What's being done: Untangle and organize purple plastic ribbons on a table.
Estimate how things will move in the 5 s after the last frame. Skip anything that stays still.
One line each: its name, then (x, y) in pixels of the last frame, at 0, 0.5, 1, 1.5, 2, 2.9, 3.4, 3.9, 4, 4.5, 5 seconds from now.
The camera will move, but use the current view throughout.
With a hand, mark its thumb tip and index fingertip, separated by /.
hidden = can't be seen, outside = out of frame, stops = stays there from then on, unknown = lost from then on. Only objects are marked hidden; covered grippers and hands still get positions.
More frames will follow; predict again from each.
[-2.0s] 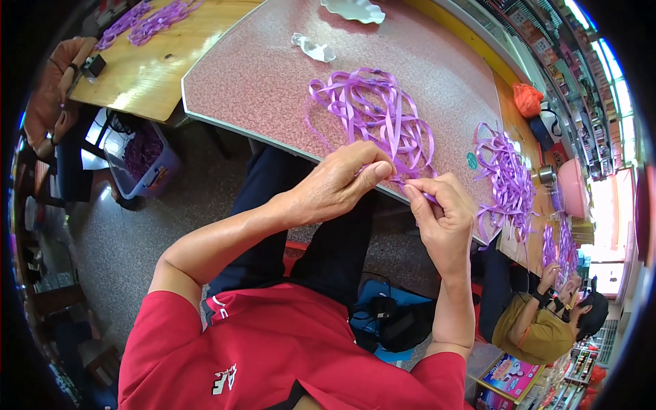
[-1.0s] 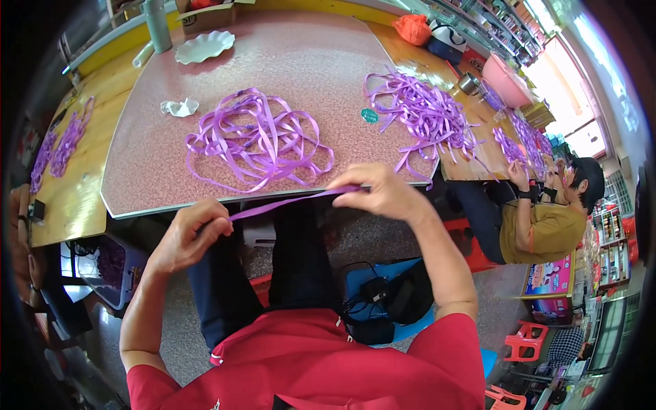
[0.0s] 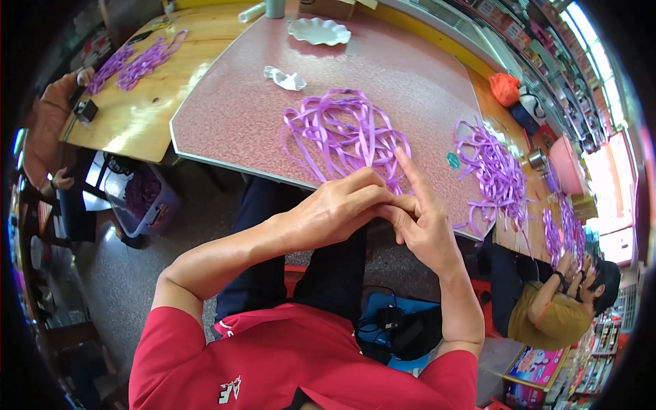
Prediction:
purple ribbon with end clasps: (379, 200) (331, 162) (280, 137) (276, 173) (358, 145) (320, 159) (310, 205) (291, 177) (290, 177) (286, 171) (342, 157)
left hand: (380, 213)/(390, 194) (236, 130)/(241, 131) (171, 103)/(171, 113) (308, 127)/(309, 117) (229, 68)/(229, 80) (375, 229)/(390, 196) (362, 247)/(371, 237) (346, 171)/(377, 176) (344, 170)/(374, 175) (339, 163)/(367, 169) (276, 95)/(298, 90)
right hand: (387, 207)/(402, 151) (442, 204)/(434, 193) (472, 204)/(468, 203) (390, 149)/(382, 115) (450, 211)/(436, 217) (421, 205)/(403, 213) (414, 201)/(392, 202) (390, 213)/(371, 192) (392, 214)/(373, 190) (403, 216)/(395, 193) (413, 223)/(406, 211)

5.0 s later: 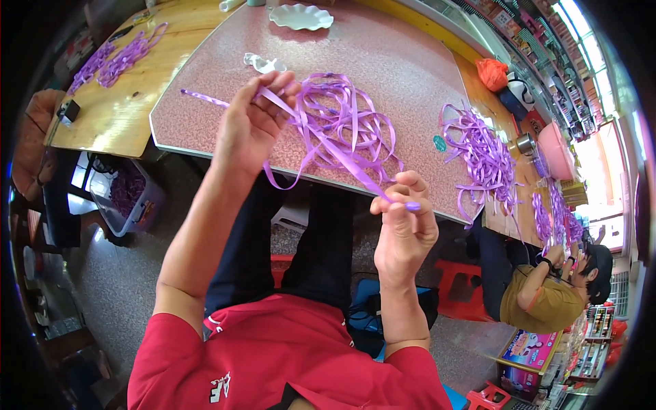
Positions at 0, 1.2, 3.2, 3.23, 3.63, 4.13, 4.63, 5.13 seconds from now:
purple ribbon with end clasps: (323, 140) (337, 201) (350, 203) (349, 204) (351, 226) (321, 160) (327, 168) (364, 195)
left hand: (254, 80)/(277, 74) (194, 86)/(209, 78) (357, 179)/(373, 184) (357, 178)/(372, 184) (345, 176)/(364, 184) (182, 78)/(201, 71) (156, 84)/(169, 75) (174, 95)/(193, 86)
right hand: (400, 207)/(392, 195) (506, 233)/(506, 222) (355, 206)/(335, 185) (356, 206)/(336, 182) (351, 195)/(335, 186) (417, 228)/(409, 232) (450, 232)/(445, 224) (496, 251)/(497, 229)

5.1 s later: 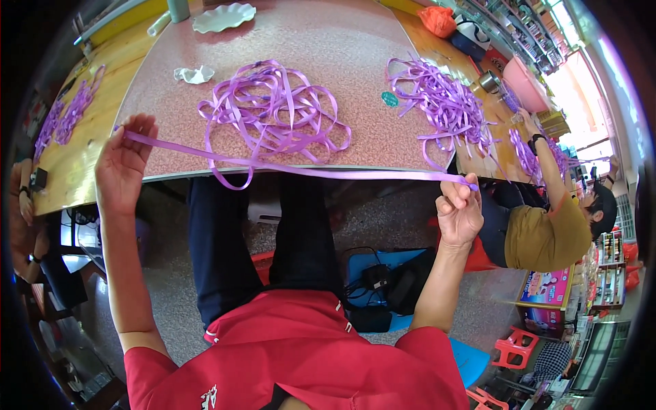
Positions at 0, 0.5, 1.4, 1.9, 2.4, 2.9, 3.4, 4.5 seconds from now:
purple ribbon with end clasps: (302, 171) (304, 258) (291, 238) (299, 245) (301, 239) (302, 226) (292, 246) (303, 230)
left hand: (115, 133)/(129, 119) (294, 203)/(315, 209) (293, 197)/(302, 193) (291, 200)/(299, 196) (294, 201)/(301, 195) (298, 205)/(300, 203) (299, 213)/(296, 217) (302, 205)/(307, 202)
right hand: (474, 196)/(469, 171) (363, 195)/(349, 185) (310, 190)/(306, 177) (310, 202)/(301, 176) (314, 199)/(311, 186) (318, 205)/(310, 193) (317, 211)/(312, 201) (319, 200)/(318, 188)

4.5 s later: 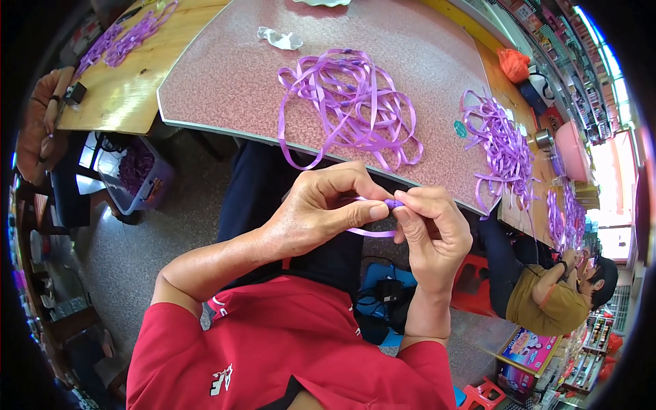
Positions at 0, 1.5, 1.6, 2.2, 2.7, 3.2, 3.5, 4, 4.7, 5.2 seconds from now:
purple ribbon strand: hidden hidden hidden (467, 112) (455, 83) (426, 93) (394, 134) (393, 138) (390, 143) (404, 137)
left hand: (382, 209)/(386, 207) (350, 53)/(352, 23) (349, 64)/(353, 36) (374, 149)/(386, 127) (395, 88)/(399, 80) (385, 126)/(382, 132) (371, 124)/(373, 122) (382, 147)/(393, 126) (371, 140)/(373, 131) (384, 138)/(391, 108)
right hand: (396, 209)/(400, 197) (477, 148)/(477, 137) (478, 147)/(478, 137) (464, 90)/(469, 95) (418, 65)/(405, 69) (412, 120)/(421, 92) (389, 138)/(389, 132) (397, 139)/(391, 139) (394, 150)/(392, 140) (418, 139)/(415, 135)

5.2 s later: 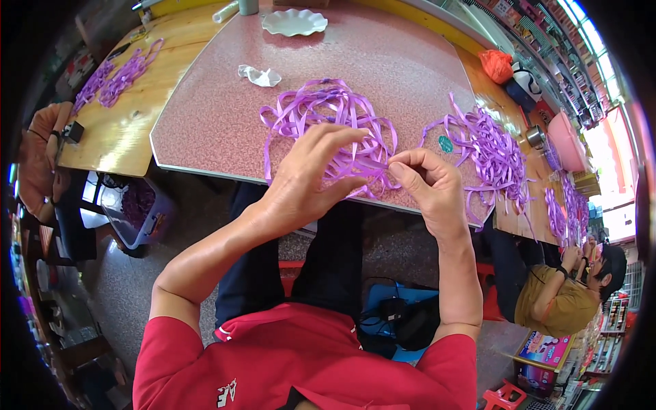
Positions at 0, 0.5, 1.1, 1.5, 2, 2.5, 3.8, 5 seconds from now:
purple ribbon strand: (381, 166) (378, 170) (377, 170) (377, 171) (379, 171) (382, 170) (377, 181) (382, 169)
left hand: (360, 171)/(363, 141) (365, 182)/(368, 159) (362, 183)/(364, 165) (359, 179)/(361, 165) (361, 173)/(357, 170) (365, 176)/(366, 169) (369, 181)/(371, 176) (366, 176)/(375, 173)
right hand: (395, 167)/(392, 163) (390, 171)/(385, 168) (389, 169)/(383, 165) (390, 169)/(384, 165) (388, 176)/(386, 167) (387, 178)/(382, 180) (385, 182)/(385, 176) (395, 171)/(386, 172)

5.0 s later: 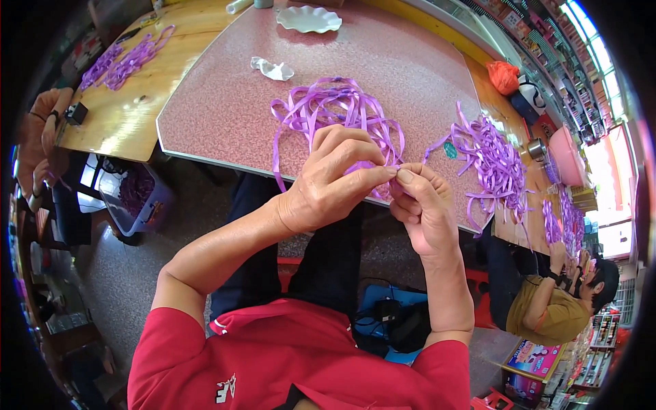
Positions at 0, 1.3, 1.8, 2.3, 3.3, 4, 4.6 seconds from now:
purple ribbon strand: (393, 169) (400, 177) (382, 181) (386, 180) (456, 223) (353, 195) (352, 196)
left hand: (376, 175)/(387, 172) (385, 187)/(397, 162) (348, 168)/(360, 163) (367, 182)/(363, 177) (389, 239)/(394, 233) (317, 196)/(320, 204) (323, 182)/(322, 191)
right hand: (405, 172)/(396, 172) (394, 181)/(392, 180) (392, 185)/(391, 188) (396, 184)/(396, 186) (558, 195)/(550, 187) (381, 174)/(379, 149) (336, 195)/(337, 181)

